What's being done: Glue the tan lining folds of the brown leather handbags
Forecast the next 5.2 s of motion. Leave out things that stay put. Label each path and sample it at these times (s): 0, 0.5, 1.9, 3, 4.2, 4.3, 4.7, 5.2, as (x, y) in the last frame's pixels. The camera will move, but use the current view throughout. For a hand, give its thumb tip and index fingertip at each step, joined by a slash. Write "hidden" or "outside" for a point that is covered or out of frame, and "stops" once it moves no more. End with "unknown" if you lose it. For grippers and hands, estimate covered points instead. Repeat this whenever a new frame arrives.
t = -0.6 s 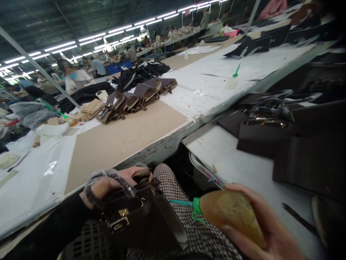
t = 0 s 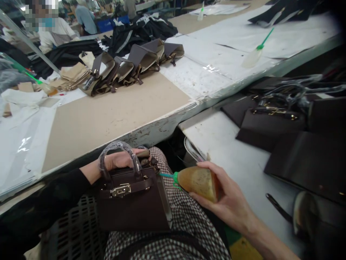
brown leather handbag with tan lining: (134, 199) hidden (140, 204) (140, 201) (143, 200) (144, 200) stops
amber glue bottle with green nozzle: (197, 183) (201, 202) (204, 188) (192, 179) (203, 213) (205, 217) (205, 225) (208, 227)
right hand: (194, 191)/(199, 166) (198, 209)/(197, 183) (202, 190)/(207, 174) (189, 180)/(192, 167) (202, 210)/(198, 200) (205, 215)/(200, 201) (207, 222)/(200, 212) (211, 221)/(202, 218)

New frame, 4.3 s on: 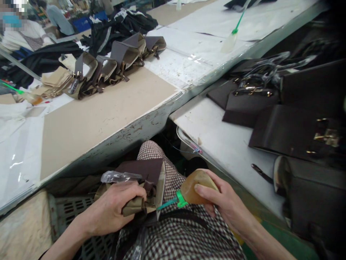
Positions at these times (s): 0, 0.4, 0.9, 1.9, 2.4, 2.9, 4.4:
brown leather handbag with tan lining: (142, 184) (143, 185) (144, 185) (129, 203) (145, 162) (147, 158) hidden
amber glue bottle with green nozzle: (196, 188) (196, 194) (199, 195) (231, 179) (229, 178) (207, 166) (187, 190)
left hand: (135, 206)/(142, 205) (133, 208)/(143, 207) (127, 206)/(140, 202) (106, 176)/(106, 173) (137, 138)/(138, 139) (139, 138)/(139, 136) unknown
right hand: (195, 185)/(192, 177) (196, 189)/(192, 185) (200, 189)/(194, 190) (243, 179)/(223, 167) (225, 180)/(236, 161) (198, 170)/(215, 150) (183, 193)/(190, 177)

